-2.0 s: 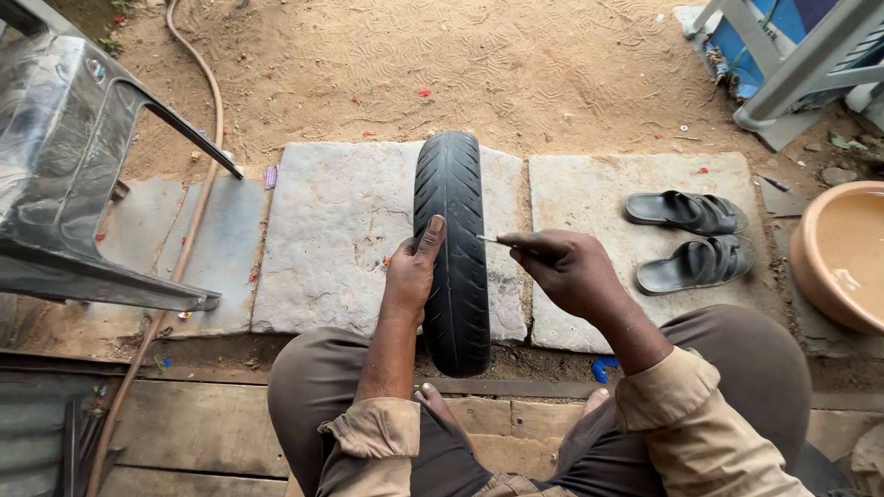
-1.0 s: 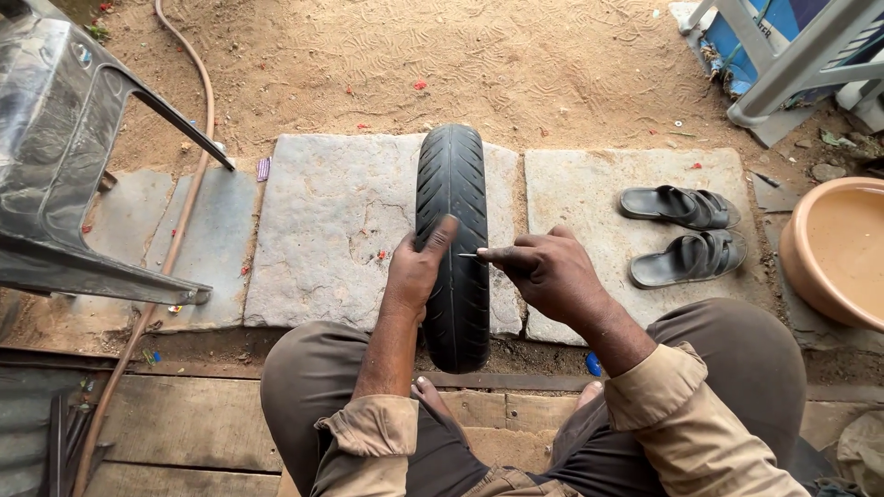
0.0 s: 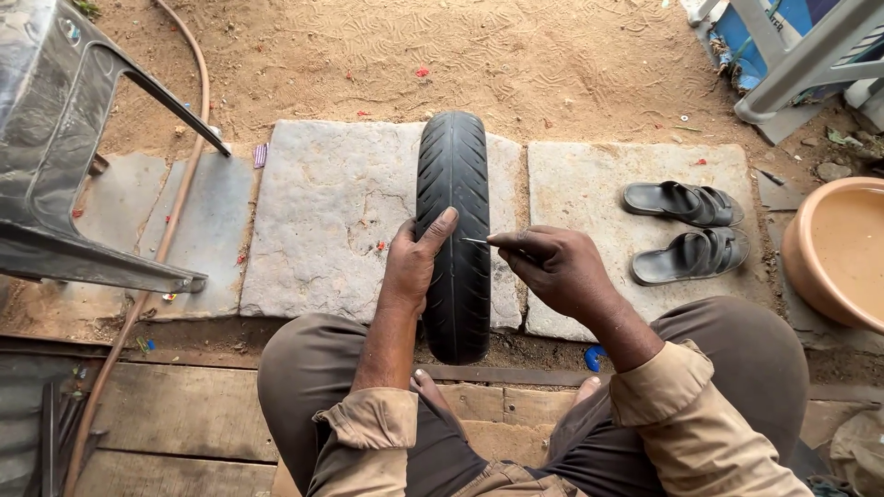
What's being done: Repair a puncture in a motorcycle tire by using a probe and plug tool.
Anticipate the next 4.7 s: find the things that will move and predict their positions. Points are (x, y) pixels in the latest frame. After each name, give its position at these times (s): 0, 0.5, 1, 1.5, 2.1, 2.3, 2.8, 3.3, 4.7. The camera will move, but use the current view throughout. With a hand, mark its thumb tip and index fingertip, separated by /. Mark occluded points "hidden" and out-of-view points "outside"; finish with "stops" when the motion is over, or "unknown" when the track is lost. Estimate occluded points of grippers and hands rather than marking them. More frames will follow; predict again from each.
thin metal probe with hooked end: (483, 242) (480, 246) (481, 245) (480, 243) (479, 242) (480, 241) (487, 237) (479, 243) (516, 221)
right hand: (503, 256)/(492, 241) (500, 259)/(490, 246) (505, 258)/(489, 250) (501, 262)/(485, 248) (502, 257)/(486, 246) (502, 257)/(485, 244) (507, 251)/(495, 242) (499, 257)/(485, 247) (522, 236)/(516, 215)

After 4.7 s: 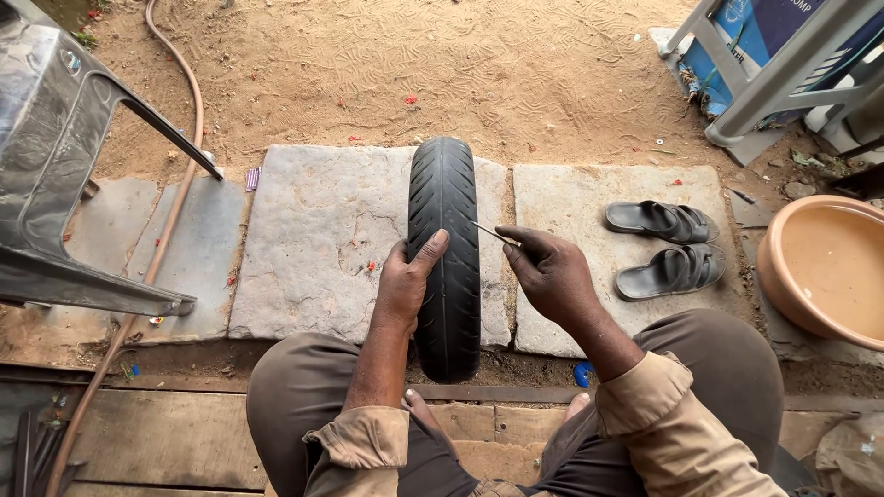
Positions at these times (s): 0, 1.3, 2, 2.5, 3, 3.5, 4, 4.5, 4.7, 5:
black motorcycle tire: (447, 260) (452, 260) (454, 260) (455, 263) (471, 263) (471, 289) stops
thin metal probe with hooked end: (500, 237) (482, 233) (483, 232) (513, 224) (516, 231) (513, 217) (496, 225) (540, 227) (529, 233) (532, 246)
left hand: (441, 235)/(434, 239) (447, 239)/(437, 239) (449, 239)/(437, 241) (450, 240)/(439, 244) (459, 249)/(465, 260) (435, 242)/(441, 231) (433, 241)/(433, 231) (439, 245)/(434, 232) stops
right hand: (506, 252)/(499, 232) (499, 256)/(487, 237) (501, 258)/(487, 237) (519, 244)/(517, 226) (519, 240)/(514, 239) (521, 232)/(514, 231) (510, 245)/(500, 232) (527, 231)/(519, 226) (521, 241)/(509, 234) (504, 253)/(496, 246)

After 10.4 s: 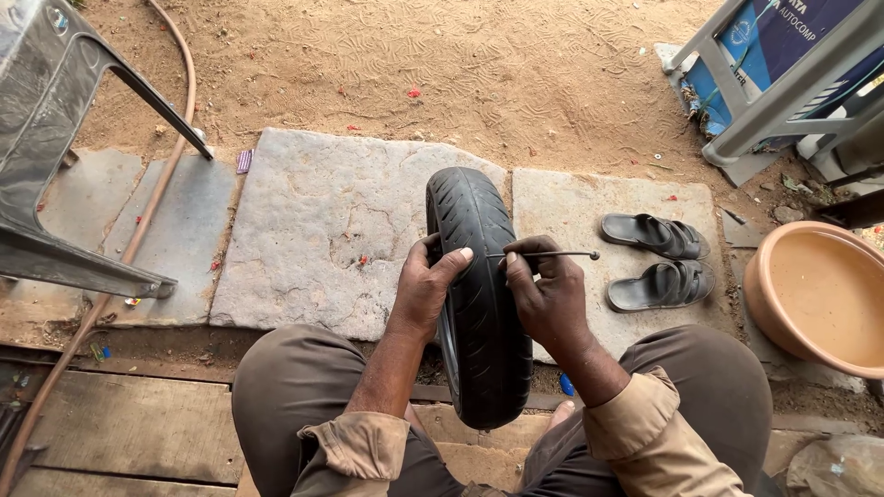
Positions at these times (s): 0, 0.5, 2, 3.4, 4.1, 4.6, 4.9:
thin metal probe with hooked end: (543, 254) (525, 276) (543, 262) (538, 266) (538, 267) (540, 264) (529, 267)
right hand: (511, 256)/(508, 252) (494, 264)/(497, 257) (510, 260)/(506, 256) (506, 263)/(505, 258) (506, 262)/(505, 259) (507, 260)/(507, 258) (501, 265)/(505, 256)

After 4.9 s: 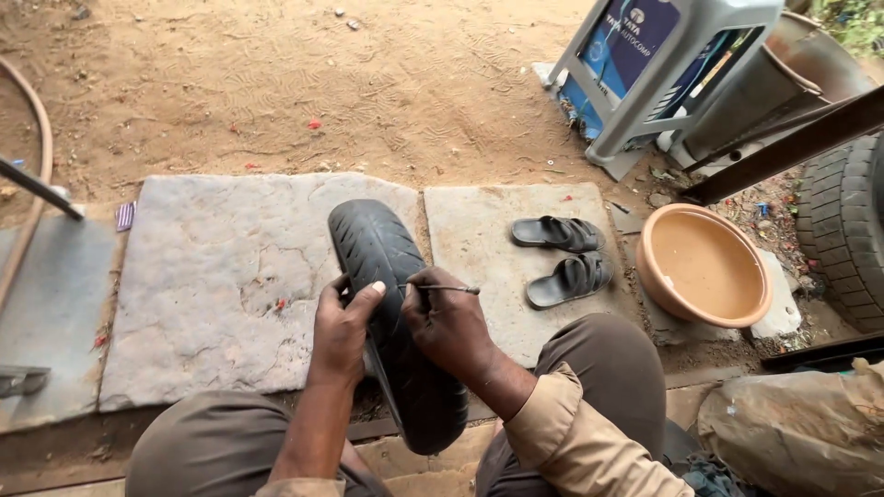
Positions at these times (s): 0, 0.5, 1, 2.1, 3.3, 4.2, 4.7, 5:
black motorcycle tire: (398, 326) (387, 301) (387, 307) (390, 306) (389, 310) (395, 308) (393, 313) (401, 319)
thin metal probe with hooked end: (439, 287) (458, 269) (477, 261) (465, 270) (464, 273) (468, 265) (462, 272) (473, 262)
left hand: (376, 287)/(362, 271) (390, 296)/(350, 287) (397, 297)/(385, 283) (396, 297)/(380, 284) (393, 297)/(381, 283) (396, 294)/(382, 280) (394, 293)/(379, 280) (389, 293)/(381, 276)
right hand: (412, 290)/(415, 280) (423, 276)/(424, 276) (433, 274)/(435, 278) (427, 279)/(432, 281) (425, 282)/(431, 284) (432, 276)/(434, 281) (425, 279)/(431, 285) (435, 274)/(435, 279)

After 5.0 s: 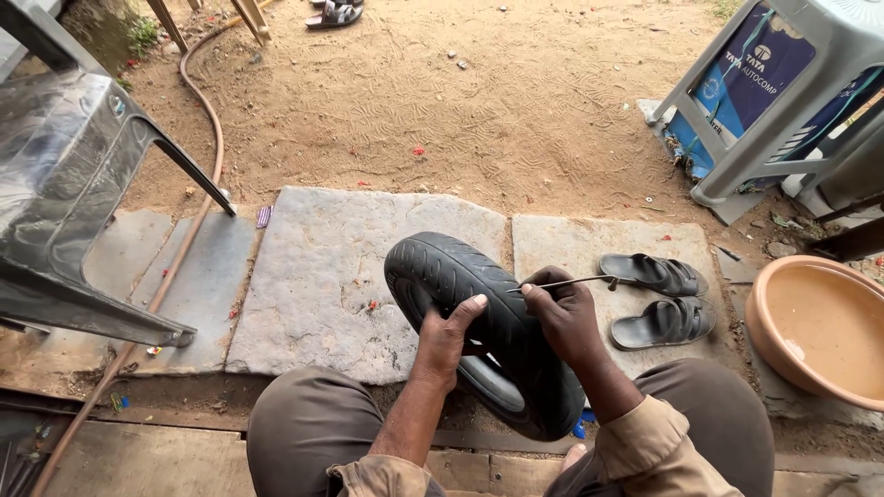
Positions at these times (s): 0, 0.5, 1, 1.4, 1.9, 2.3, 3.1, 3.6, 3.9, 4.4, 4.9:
black motorcycle tire: (488, 327) (485, 331) (481, 331) (481, 327) (479, 362) (470, 360) (480, 336) (478, 355) (477, 354) (486, 354) (474, 349)
thin metal probe with hooked end: (564, 283) (563, 283) (557, 284) (555, 282) (561, 283) (543, 290) (552, 283) (557, 281) (557, 281) (551, 282) (543, 285)
left hand: (481, 300)/(473, 286) (452, 282)/(461, 283) (449, 283)/(463, 281) (474, 293)/(474, 293) (438, 283)/(465, 282) (433, 279)/(456, 277) (491, 308)/(498, 312) (451, 284)/(470, 285) (441, 283)/(458, 280) (456, 288)/(471, 287) (435, 275)/(462, 276)
right hand: (525, 290)/(524, 294) (527, 281)/(518, 277) (524, 279)/(513, 277) (524, 280)/(511, 276) (531, 280)/(518, 275) (511, 292)/(497, 286) (525, 283)/(513, 280) (534, 277)/(521, 271) (528, 279)/(515, 275) (519, 281)/(508, 277) (517, 283)/(505, 281)

